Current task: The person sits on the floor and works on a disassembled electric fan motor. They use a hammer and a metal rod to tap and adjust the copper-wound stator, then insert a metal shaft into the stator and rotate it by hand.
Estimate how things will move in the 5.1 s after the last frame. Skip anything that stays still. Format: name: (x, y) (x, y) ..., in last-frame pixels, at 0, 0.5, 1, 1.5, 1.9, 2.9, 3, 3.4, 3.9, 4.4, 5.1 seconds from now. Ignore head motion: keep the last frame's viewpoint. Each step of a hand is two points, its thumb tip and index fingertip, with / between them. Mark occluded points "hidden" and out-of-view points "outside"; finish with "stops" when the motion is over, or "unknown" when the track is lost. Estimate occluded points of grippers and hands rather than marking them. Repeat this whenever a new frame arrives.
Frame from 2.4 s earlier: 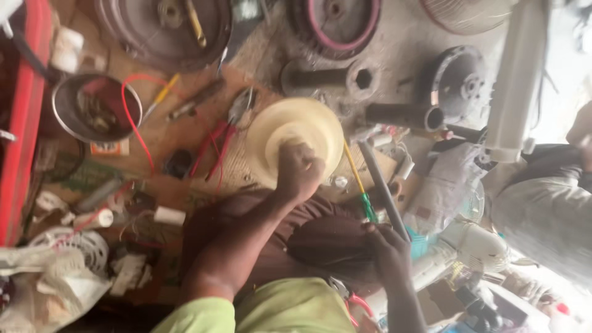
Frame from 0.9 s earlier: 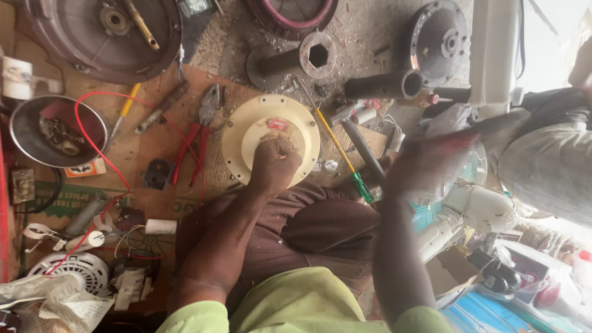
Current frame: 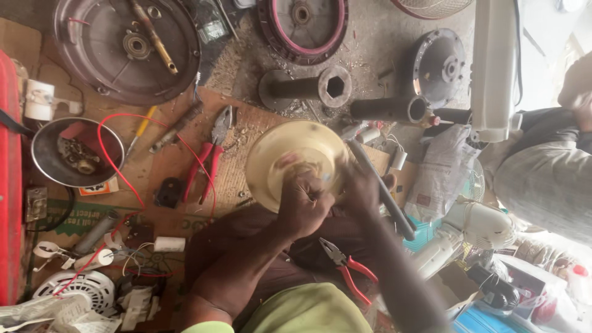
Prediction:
cream round fan motor housing: (297, 167) (284, 164) (277, 164) (273, 159) (270, 162) (286, 177) (296, 180) (308, 196) (275, 168) (255, 164) (262, 161)
red-handled pliers: (347, 265) (347, 265) (346, 262) (359, 183) (328, 173) hidden hidden hidden (342, 181) stops
left hand: (325, 194)/(314, 203) (313, 177)/(308, 181) (316, 158)/(300, 170) (296, 169)/(288, 179) (292, 172)/(281, 179) (313, 202)/(302, 208) (320, 206)/(310, 212) (321, 206)/(320, 210) (300, 177)/(292, 185) (281, 176)/(272, 171) (225, 134)/(221, 127)
right hand: (326, 169)/(326, 155) (334, 188)/(338, 189) (338, 269)/(341, 249) (354, 208)/(358, 174) (346, 183)/(345, 166) (318, 179)/(322, 170) (325, 160)/(324, 152) (320, 164)/(318, 159) (338, 211)/(335, 205) (309, 190)/(311, 182) (280, 159)/(295, 149)

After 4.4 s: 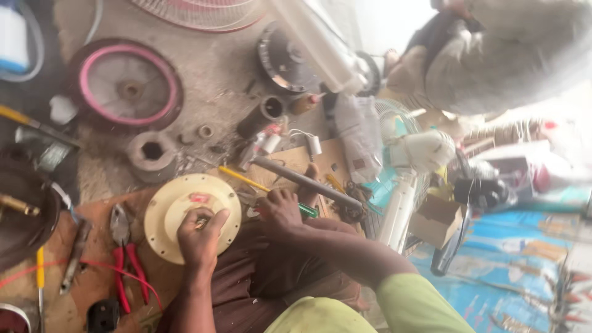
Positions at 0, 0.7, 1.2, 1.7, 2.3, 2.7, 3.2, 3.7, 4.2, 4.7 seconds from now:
cream round fan motor housing: (192, 218) (196, 213) (201, 203) (196, 209) (191, 213) (204, 228) (216, 233) (216, 234) (206, 208) (202, 209)
left hand: (224, 213)/(213, 213) (144, 212)/(145, 205) (190, 219)/(163, 206) (195, 231)/(171, 233) (184, 231)/(173, 231) (187, 222)/(159, 238) (210, 226)/(160, 226) (212, 231)/(163, 235) (192, 214)/(173, 212) (180, 208)/(160, 205)
right hand: (258, 208)/(256, 200) (206, 202)/(218, 183) (233, 196)/(233, 176) (200, 190)/(209, 161) (209, 197)/(214, 184) (222, 210)/(226, 200) (219, 189)/(212, 190) (208, 192)/(203, 188) (178, 183)/(198, 186) (192, 221)/(194, 214)

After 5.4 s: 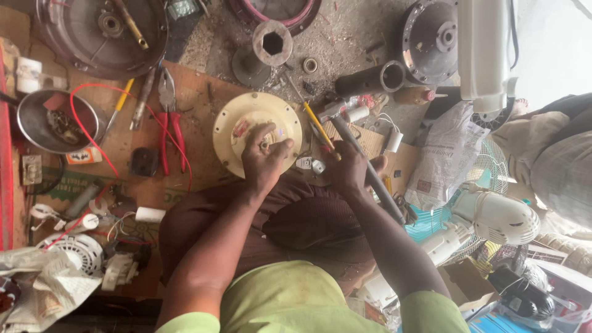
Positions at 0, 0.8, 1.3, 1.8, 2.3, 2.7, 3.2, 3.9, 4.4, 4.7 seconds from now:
cream round fan motor housing: (257, 135) (242, 140) (245, 137) (247, 138) (238, 133) (242, 135) (231, 136) (270, 146) (303, 178) (267, 139)
red-handled pliers: (326, 143) (317, 157) (312, 164) (330, 160) (362, 158) (304, 159) (342, 140) (338, 158) stops
left hand: (289, 138)/(278, 121) (270, 142)/(262, 146) (278, 134)/(261, 150) (269, 144)/(262, 152) (257, 148)/(238, 155) (260, 149)/(242, 157) (261, 133)/(245, 144) (298, 157)/(278, 173) (328, 215)/(322, 213) (282, 137)/(282, 148)
right hand: (326, 147)/(333, 139) (322, 145)/(327, 140) (321, 151)/(336, 141) (329, 159)/(332, 161) (367, 158)/(355, 149) (325, 145)/(314, 147) (332, 143)/(320, 158) (319, 154)/(314, 153) (257, 176)/(259, 170) (329, 207)/(331, 204)

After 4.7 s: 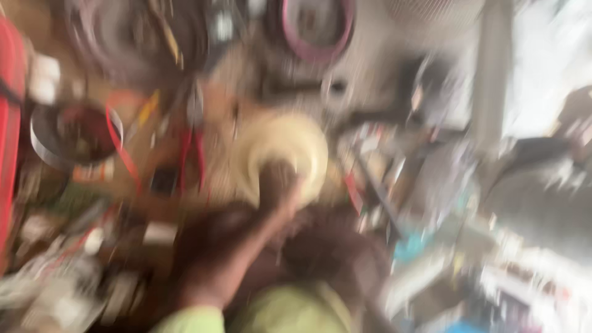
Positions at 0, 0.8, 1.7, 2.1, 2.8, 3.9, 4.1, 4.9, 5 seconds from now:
cream round fan motor housing: (280, 161) (269, 164) (261, 156) (255, 154) (307, 207) (279, 163) (295, 174) (283, 184) (283, 182)
red-handled pliers: (352, 185) (366, 175) (361, 176) (359, 176) hidden (353, 185) stops
left hand: (295, 160)/(295, 171) (290, 174)/(284, 183) (281, 156)/(271, 164) (276, 162)/(267, 169) (343, 224)/(342, 217) (298, 171)/(287, 178) (296, 158)/(286, 163) (279, 145)/(278, 152) (277, 140)/(276, 147)
right hand: (338, 230)/(338, 227) (367, 180)/(365, 173) (367, 181)/(348, 186) (362, 176)/(360, 186) (275, 191)/(277, 185) (306, 171)/(297, 161) (315, 176)/(312, 168) (302, 177)/(291, 178) (308, 172)/(289, 173)

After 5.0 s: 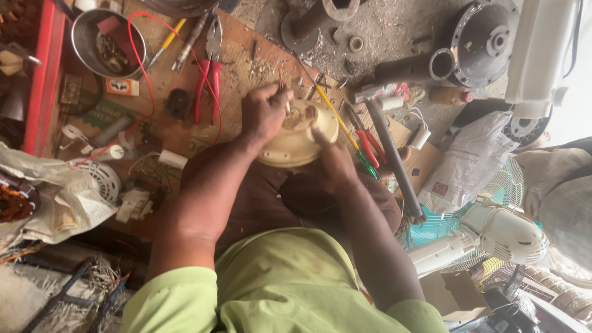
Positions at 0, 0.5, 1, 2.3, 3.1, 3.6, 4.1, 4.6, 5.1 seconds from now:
cream round fan motor housing: (296, 132) (298, 128) (303, 139) (125, 216) (173, 238) (170, 228) (171, 225) (172, 221) (173, 219)
left hand: (293, 85)/(292, 94) (293, 71)/(295, 79) (289, 80)/(289, 87) (101, 159)/(132, 161) (141, 217)/(166, 217) (143, 217)/(162, 212) (146, 212)/(161, 209) (166, 199)/(176, 198) (172, 213)/(180, 212)
right hand: (322, 124)/(306, 128) (333, 123)/(307, 117) (323, 125)/(292, 123) (371, 127)/(351, 117) (363, 139)/(352, 130) (356, 142)/(344, 133) (349, 141)/(339, 130) (354, 138)/(343, 126) (355, 135)/(346, 124)

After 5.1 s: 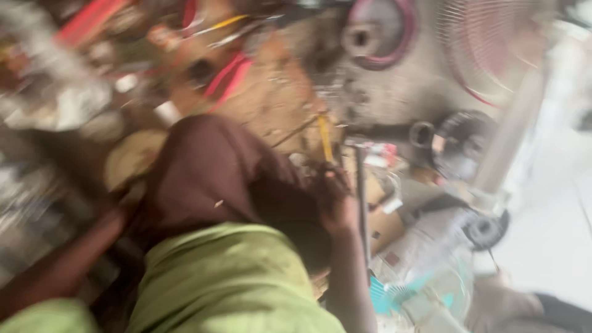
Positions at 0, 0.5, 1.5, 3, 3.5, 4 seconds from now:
brass-coloured metal shaft: outside outside (266, 35) (295, 158) (290, 150) (287, 162)
left hand: (137, 172)/(144, 176) (114, 62)/(115, 62) (260, 72)/(266, 59) (283, 165)/(294, 170) (264, 156)/(279, 169) (269, 160)/(278, 174)
right hand: (332, 174)/(328, 163) (323, 183)/(321, 182) (334, 193)/(324, 184) (303, 167)/(304, 162) (344, 175)/(358, 163) (307, 148)/(310, 138)

